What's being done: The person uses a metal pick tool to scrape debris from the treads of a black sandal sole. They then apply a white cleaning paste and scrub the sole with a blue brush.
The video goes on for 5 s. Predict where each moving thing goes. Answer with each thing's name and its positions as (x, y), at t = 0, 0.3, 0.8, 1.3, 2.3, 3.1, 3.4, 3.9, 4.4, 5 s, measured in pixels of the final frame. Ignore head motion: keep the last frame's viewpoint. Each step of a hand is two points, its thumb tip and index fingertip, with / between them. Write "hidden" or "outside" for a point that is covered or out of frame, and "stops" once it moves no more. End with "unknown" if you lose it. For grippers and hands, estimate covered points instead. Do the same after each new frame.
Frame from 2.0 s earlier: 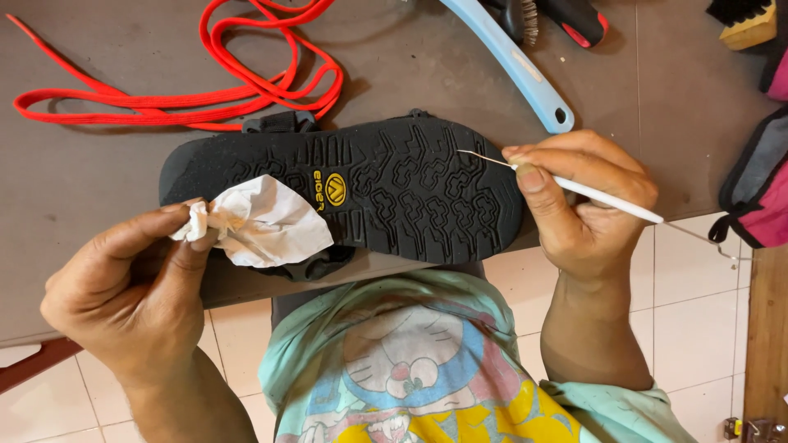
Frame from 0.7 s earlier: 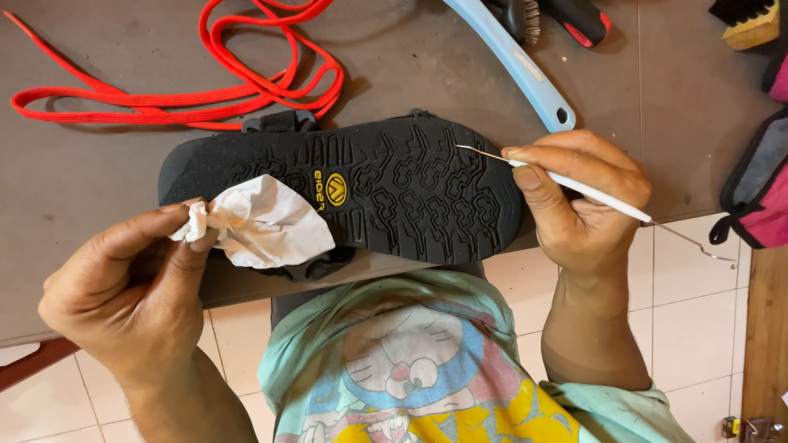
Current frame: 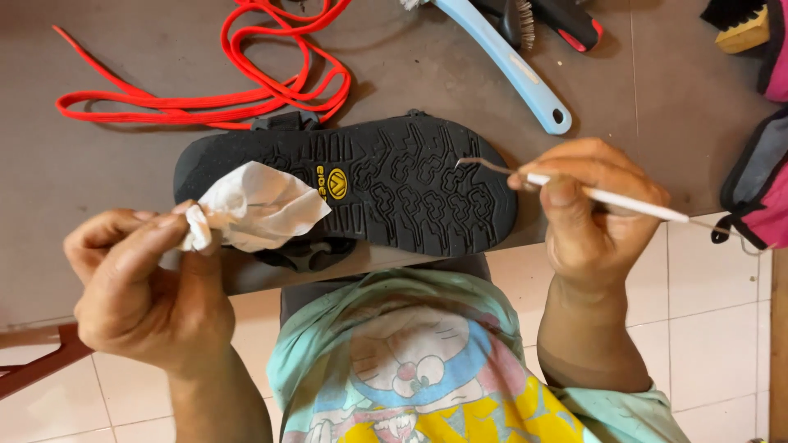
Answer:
metal pick with white handle: (608, 198) (546, 302) (531, 298) (575, 183) (583, 166) (561, 164) (563, 161) (570, 160) (569, 161) (588, 162)
crumpled white tissue: (255, 208) (400, 294) (422, 308) (253, 203) (257, 206) (256, 206) (257, 205) (256, 205) (256, 205) (249, 201)
left hand: (206, 213)/(175, 219) (332, 296)/(327, 264) (383, 324)/(364, 316) (212, 208)/(188, 217) (212, 218)/(188, 229) (213, 219)/(187, 230) (215, 219)/(189, 230) (214, 219)/(189, 229) (213, 219)/(188, 230) (205, 223)/(172, 225)
right hand: (557, 182)/(528, 174) (486, 314)/(454, 280) (481, 316)/(452, 294) (518, 157)/(511, 155) (524, 143)/(512, 150) (503, 137)/(502, 131) (506, 137)/(503, 131) (518, 138)/(509, 132) (513, 138)/(506, 136) (538, 143)/(522, 137)

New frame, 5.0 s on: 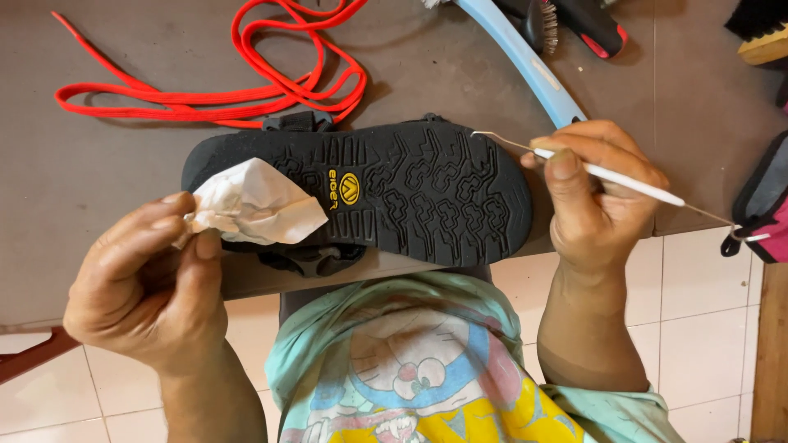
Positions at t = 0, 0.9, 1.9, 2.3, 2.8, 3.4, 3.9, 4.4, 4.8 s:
metal pick with white handle: (609, 176) (553, 288) (595, 178) (593, 178) (557, 179) (565, 169) (566, 170) (570, 173) (555, 170)
crumpled white tissue: (254, 204) (416, 328) (210, 190) stops
left hand: (207, 227)/(173, 228) (369, 338)/(364, 282) (169, 215)/(118, 193) stops
right hand: (558, 155)/(540, 147) (505, 306)/(470, 278) (543, 153)/(526, 149) (540, 152)/(522, 151) (494, 156)/(488, 151) (505, 142)/(494, 135) (501, 144)/(493, 149) (511, 145)/(497, 152) (496, 142)/(491, 132)

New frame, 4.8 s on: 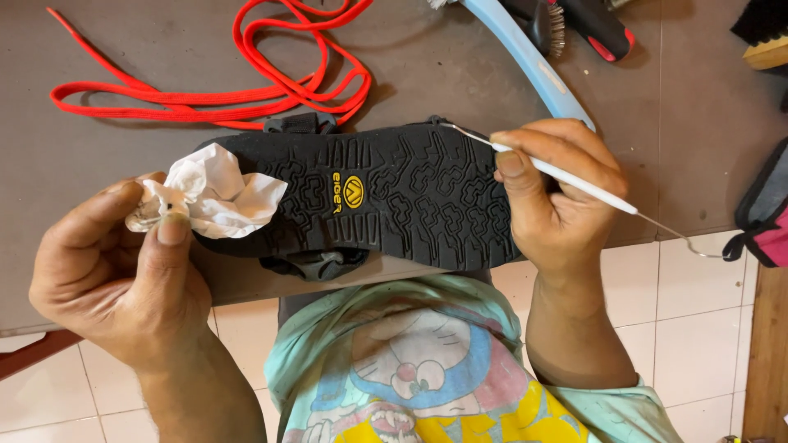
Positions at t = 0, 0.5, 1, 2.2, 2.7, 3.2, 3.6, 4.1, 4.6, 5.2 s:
metal pick with white handle: (565, 176) (570, 191) (538, 192) (535, 185) (518, 196) (522, 194) (545, 229) (490, 171) (514, 207) (488, 213)
right hand: (506, 147)/(499, 136) (508, 160)/(505, 146) (472, 168)/(467, 162) (471, 160)/(463, 160) (447, 175)/(444, 171) (457, 173)/(449, 161) (462, 197)/(453, 181) (425, 150)/(425, 135) (441, 187)/(435, 174) (423, 202)/(419, 179)

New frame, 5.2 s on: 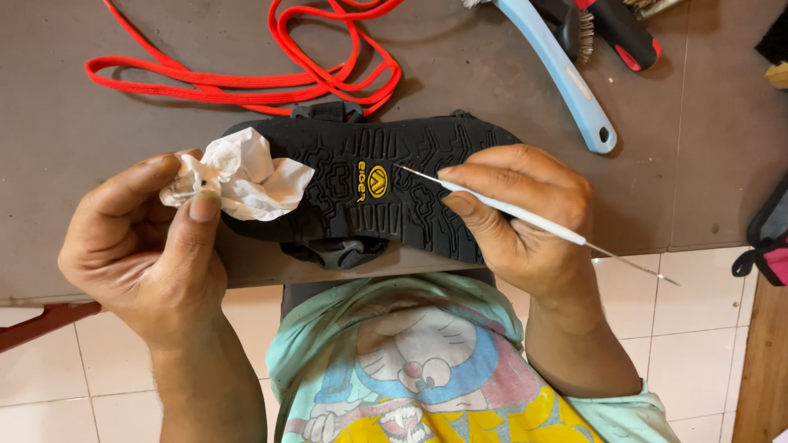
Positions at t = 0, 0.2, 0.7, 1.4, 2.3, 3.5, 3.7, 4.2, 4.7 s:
metal pick with white handle: (513, 210) (518, 216) (516, 219) (523, 207) (517, 212) (522, 230) (514, 233) (513, 235) (526, 228)
right hand: (450, 196)/(446, 174) (454, 202)/(446, 184) (456, 203)/(452, 181) (459, 188)/(455, 173) (454, 189)/(447, 179) (458, 198)/(455, 192) (451, 202)/(451, 191) (450, 214)/(447, 194) (465, 204)/(465, 190)

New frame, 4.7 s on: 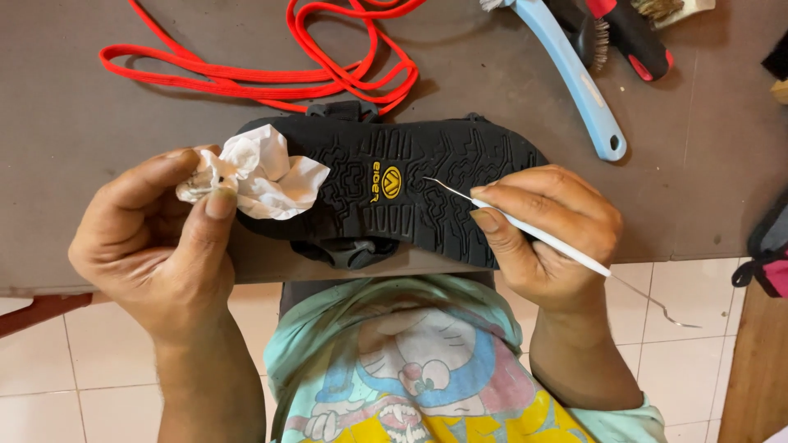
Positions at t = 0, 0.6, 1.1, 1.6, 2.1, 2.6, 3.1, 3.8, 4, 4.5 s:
metal pick with white handle: (540, 235) (538, 237) (553, 233) (546, 246) (552, 259) (554, 263) (552, 260) (565, 258) (553, 256) (557, 263)
right hand: (480, 209)/(479, 195) (479, 217)/(472, 196) (496, 198)/(491, 189) (485, 218)/(482, 209) (487, 232)/(482, 218) (492, 239)/(485, 230) (494, 231)/(487, 219) (504, 233)/(499, 220) (494, 234)/(488, 217) (497, 240)/(490, 225)

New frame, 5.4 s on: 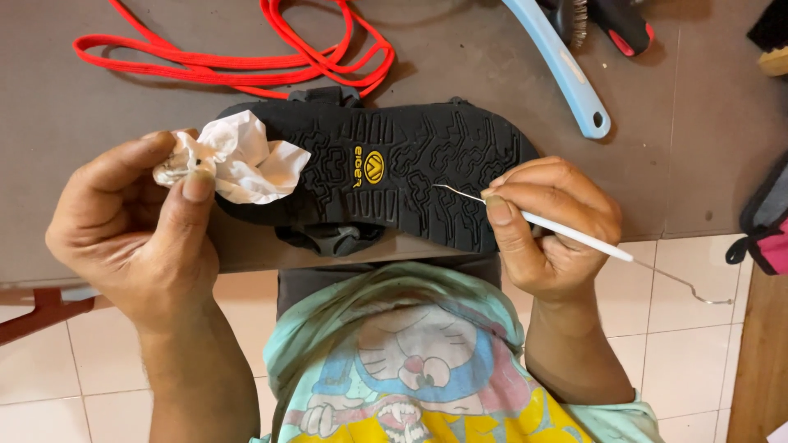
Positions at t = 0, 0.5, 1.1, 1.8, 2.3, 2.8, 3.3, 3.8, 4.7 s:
metal pick with white handle: (558, 228) (552, 243) (565, 235) (584, 247) (588, 254) (590, 239) (586, 240) (592, 236) (614, 243)
right hand: (499, 196)/(491, 196) (492, 214)/(483, 206) (504, 208)/(499, 202) (519, 222)/(512, 218) (525, 231)/(517, 226) (530, 214)/(525, 206) (524, 218)/(521, 207) (530, 213)/(527, 206) (548, 217)/(540, 214)

